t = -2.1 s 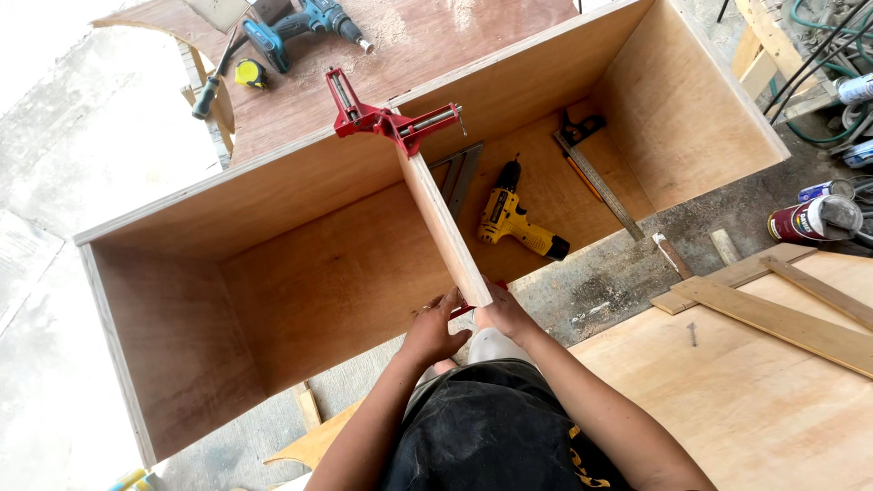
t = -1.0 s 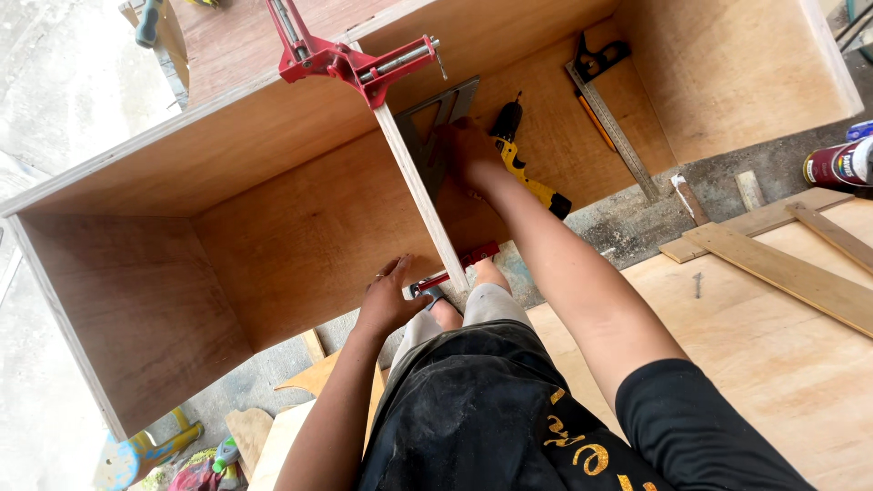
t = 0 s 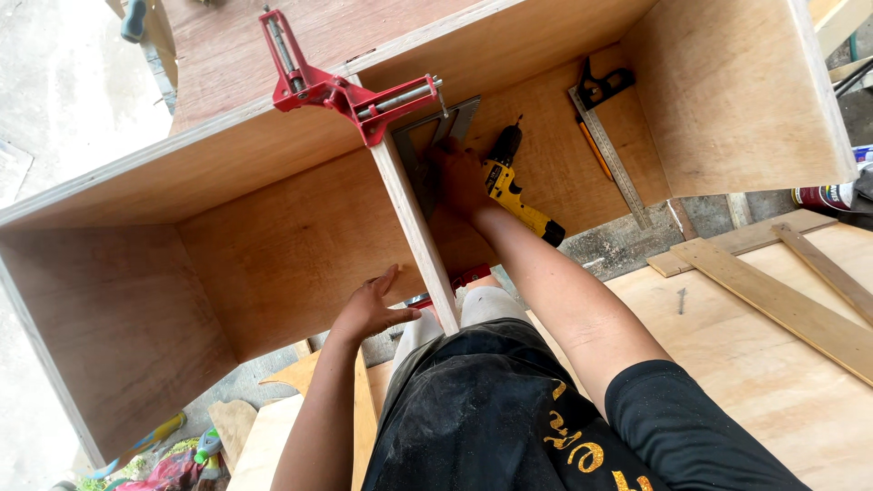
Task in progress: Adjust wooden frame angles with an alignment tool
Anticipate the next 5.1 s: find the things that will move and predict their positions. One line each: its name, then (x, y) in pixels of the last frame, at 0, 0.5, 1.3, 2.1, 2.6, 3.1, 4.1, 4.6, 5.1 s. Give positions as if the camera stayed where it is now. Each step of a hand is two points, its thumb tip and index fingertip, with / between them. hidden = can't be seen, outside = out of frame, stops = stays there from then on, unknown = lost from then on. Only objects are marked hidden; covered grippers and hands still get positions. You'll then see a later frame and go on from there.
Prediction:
grey metal triangular speed square: (435, 140) (433, 146) (464, 115) (214, 372) (351, 236) (371, 210) (350, 186) (348, 187) (360, 180)
left hand: (422, 315)/(395, 266) (420, 308)/(394, 264) (413, 299)/(398, 265) (275, 358)/(290, 272) (352, 229)/(342, 224) (370, 209)/(376, 229) (351, 188)/(349, 195) (350, 188)/(348, 195) (360, 188)/(355, 197)
right hand: (438, 170)/(424, 155) (440, 164)/(445, 140) (464, 157)/(464, 130) (314, 329)/(278, 321) (427, 339)/(408, 323) (505, 283)/(493, 271) (482, 246)/(475, 240) (472, 256)/(465, 251) (515, 230)/(516, 193)

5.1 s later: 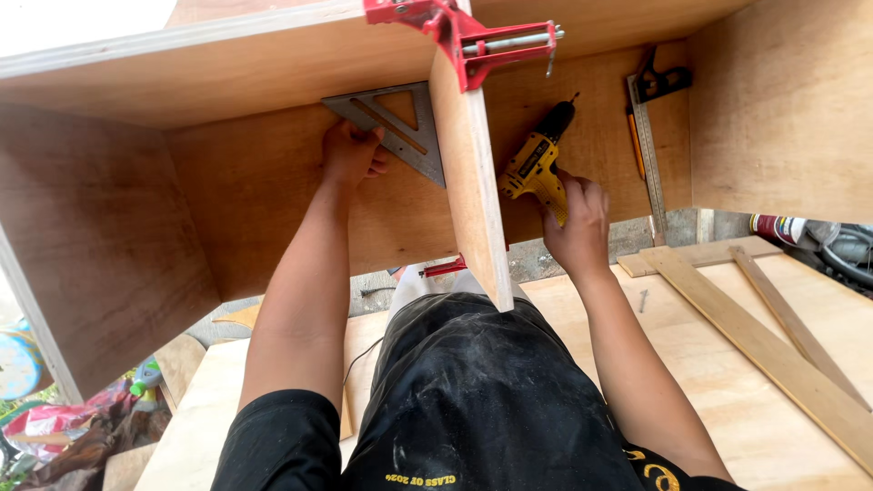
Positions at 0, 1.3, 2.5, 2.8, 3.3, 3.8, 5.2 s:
yellow and black cordless drill: (540, 166) (556, 151) stops
red corner clamp: (447, 267) (447, 267) (474, 249) stops
left hand: (385, 132)/(375, 140) (421, 232)/(415, 224) (462, 271)/(450, 257) (463, 269)/(454, 255) (462, 269)/(454, 261) (456, 259)/(448, 258) (459, 265)/(439, 267)
right hand: (549, 210)/(561, 172) (528, 238)/(529, 225) (490, 229)/(477, 237) (486, 232)/(475, 244) (481, 230)/(475, 240) (473, 244)/(470, 246) (484, 220)/(479, 221)

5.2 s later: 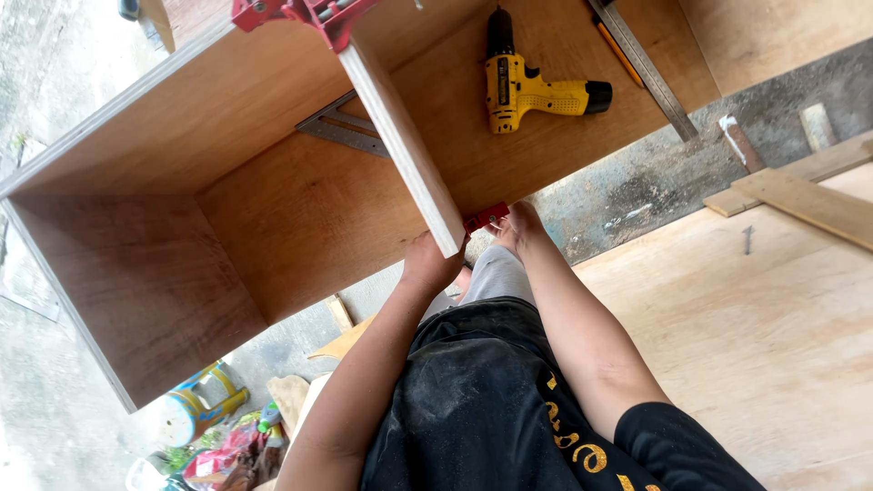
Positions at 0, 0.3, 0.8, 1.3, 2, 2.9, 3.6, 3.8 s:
red corner clamp: (482, 218) (485, 217) (491, 216) (470, 236) (470, 236) (470, 236) (487, 220) (488, 217)
left hand: (469, 239)/(451, 246) (463, 249)/(453, 247) (464, 244)/(447, 218) (469, 249)/(449, 199) (409, 164)/(405, 143) (404, 217)/(402, 178) (455, 237)/(445, 223) (460, 234)/(448, 223)
right hand: (494, 189)/(493, 193) (489, 198)/(488, 202) (508, 205)/(512, 202) (463, 253)/(466, 215) (455, 248)/(463, 217) (518, 217)/(523, 203) (498, 218)/(504, 198) (498, 226)/(497, 208)

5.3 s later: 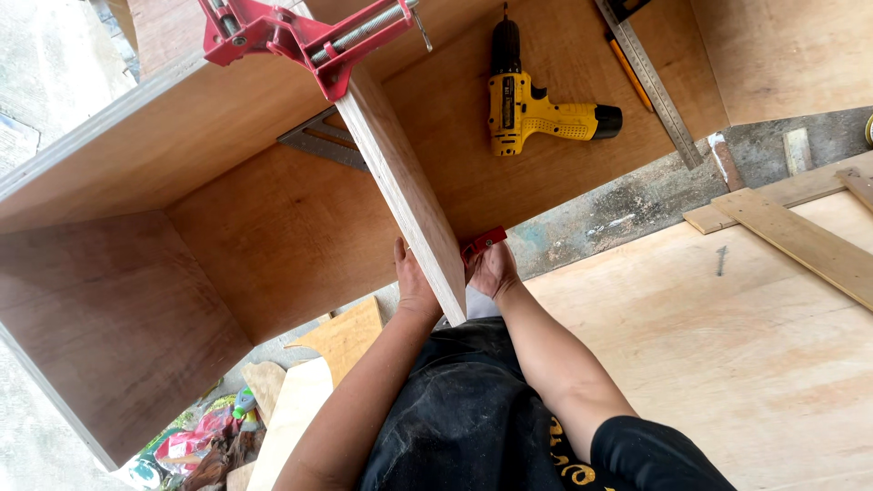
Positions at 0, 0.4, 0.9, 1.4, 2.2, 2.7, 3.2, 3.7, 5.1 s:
grey metal triangular speed square: (325, 140) (325, 140) (325, 140) (339, 154) (345, 151) (348, 146) (360, 140) (345, 175) (432, 96)
yellow and black cordless drill: (532, 109) (532, 109) (532, 109) (532, 109) (547, 98) (542, 104) (550, 103) stops
left hand: (451, 258)/(445, 243) (449, 258)/(442, 242) (447, 265)/(434, 241) (352, 180)/(354, 144) (373, 167)/(372, 133) (370, 160)/(372, 130) (371, 133)/(365, 109) (350, 169)/(348, 158) (445, 270)/(401, 202)
right hand: (471, 236)/(471, 242) (485, 231)/(484, 244) (489, 214)/(494, 226) (552, 229)/(559, 231) (568, 118)/(556, 96) (511, 161)/(510, 139) (529, 216)/(527, 201) (524, 236)/(518, 227) (442, 106)/(465, 129)

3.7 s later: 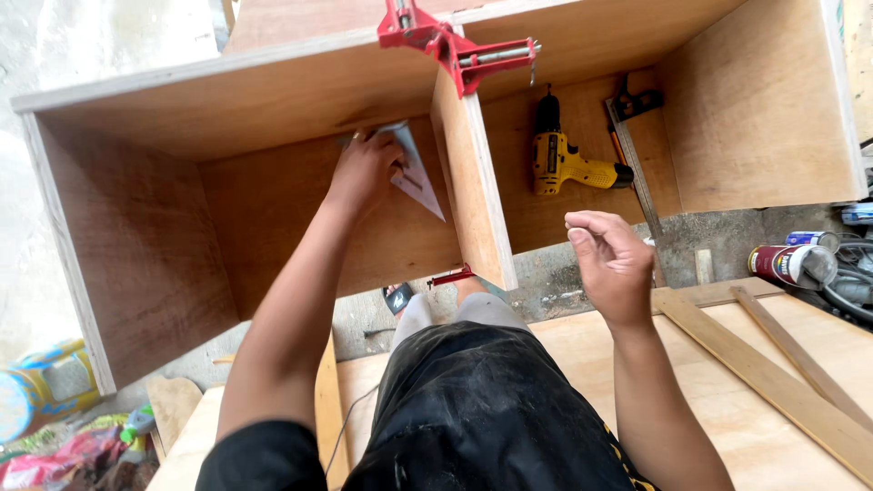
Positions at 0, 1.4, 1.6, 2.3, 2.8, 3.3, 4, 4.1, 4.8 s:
grey metal triangular speed square: (409, 166) (475, 133) (478, 132) (487, 125) (477, 132) (472, 136) (467, 139) (466, 142) (494, 135)
left hand: (395, 170)/(397, 160) (506, 245)/(471, 189) (501, 246)/(468, 191) (504, 247)/(470, 191) (503, 247)/(469, 191) (501, 248)/(468, 193) (416, 221)/(416, 200) (396, 231)/(369, 220) (415, 280)/(335, 241)
right hand: (575, 228)/(570, 221) (471, 147)/(487, 169) (480, 172)/(489, 176) (480, 173)/(489, 173) (474, 153)/(488, 168) (479, 143)/(493, 158) (474, 170)/(485, 167) (478, 145)/(486, 161) (516, 154)/(534, 141)

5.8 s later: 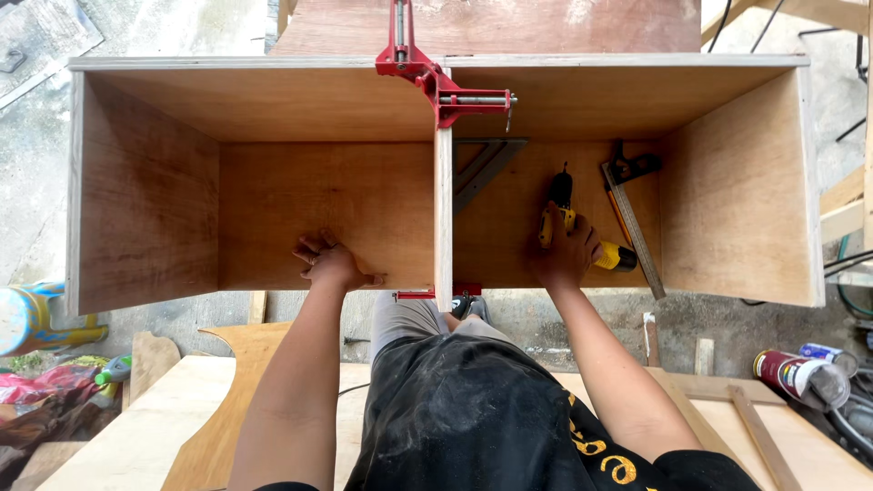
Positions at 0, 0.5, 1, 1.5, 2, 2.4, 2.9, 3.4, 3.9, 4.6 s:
grey metal triangular speed square: (480, 164) (480, 164) (480, 164) (480, 164) (480, 164) (483, 160) (492, 156) (497, 151) (493, 151) (485, 160)
right hand: (538, 239)/(553, 203) (537, 240)/(552, 204) (538, 238)/(552, 203) (538, 238)/(552, 204) (540, 233)/(552, 203) (458, 221)/(467, 191) (455, 174)/(489, 174) (482, 202)/(482, 209) (476, 177)/(475, 194) (478, 178)/(477, 197)

